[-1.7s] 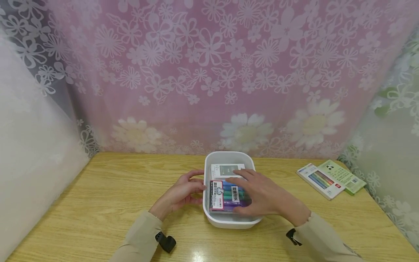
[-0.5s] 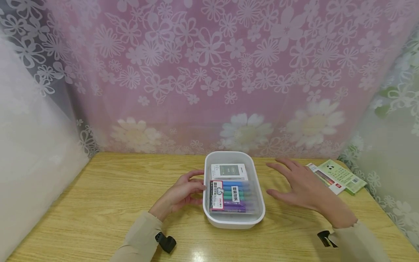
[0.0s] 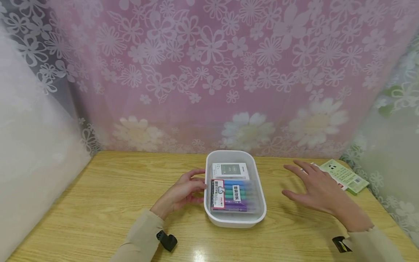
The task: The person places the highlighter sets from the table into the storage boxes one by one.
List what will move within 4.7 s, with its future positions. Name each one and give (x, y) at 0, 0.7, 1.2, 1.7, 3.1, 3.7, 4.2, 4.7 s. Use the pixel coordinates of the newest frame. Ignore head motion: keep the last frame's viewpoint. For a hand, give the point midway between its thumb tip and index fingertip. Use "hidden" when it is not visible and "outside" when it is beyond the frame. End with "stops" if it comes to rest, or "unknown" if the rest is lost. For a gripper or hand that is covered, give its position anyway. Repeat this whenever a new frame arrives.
white box of multicolored highlighters: (323, 177) (323, 177) (318, 179) (318, 178) (317, 187) (311, 182) (298, 174) (287, 168)
right hand: (287, 178) (302, 179) (311, 180) (311, 181) (310, 190) (306, 183) (299, 177) (288, 171)

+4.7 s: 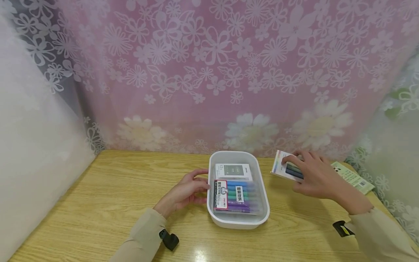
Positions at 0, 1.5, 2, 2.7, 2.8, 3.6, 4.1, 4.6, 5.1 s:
white box of multicolored highlighters: (293, 169) (257, 163) (244, 164) (234, 166) (233, 166) (234, 169) stops
right hand: (292, 173) (258, 168) (244, 170) (236, 170) (235, 171) (237, 174) (237, 169) (248, 166) (263, 167)

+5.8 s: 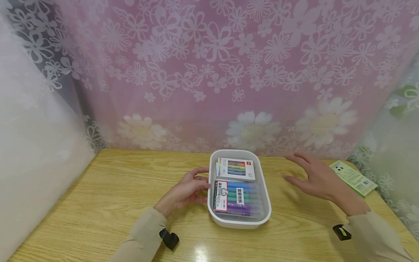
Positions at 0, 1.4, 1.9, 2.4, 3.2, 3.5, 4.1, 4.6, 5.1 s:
green panda highlighter box: (352, 178) (345, 178) (344, 177) (344, 180) (338, 182) (333, 179) (322, 178) (310, 177) (298, 179)
right hand: (289, 167) (326, 169) (333, 168) (335, 175) (329, 178) (325, 177) (315, 179) (303, 179) (293, 182)

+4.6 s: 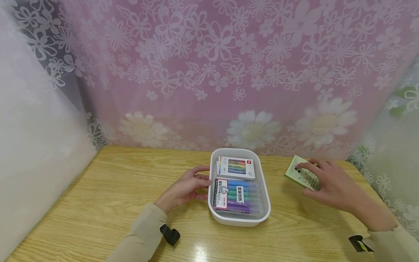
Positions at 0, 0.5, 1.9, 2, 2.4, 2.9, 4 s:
green panda highlighter box: (310, 176) (298, 178) (261, 181) (258, 181) (249, 183) (241, 191) (239, 195)
right hand: (303, 178) (293, 181) (259, 186) (256, 186) (248, 190) (240, 197) (240, 200)

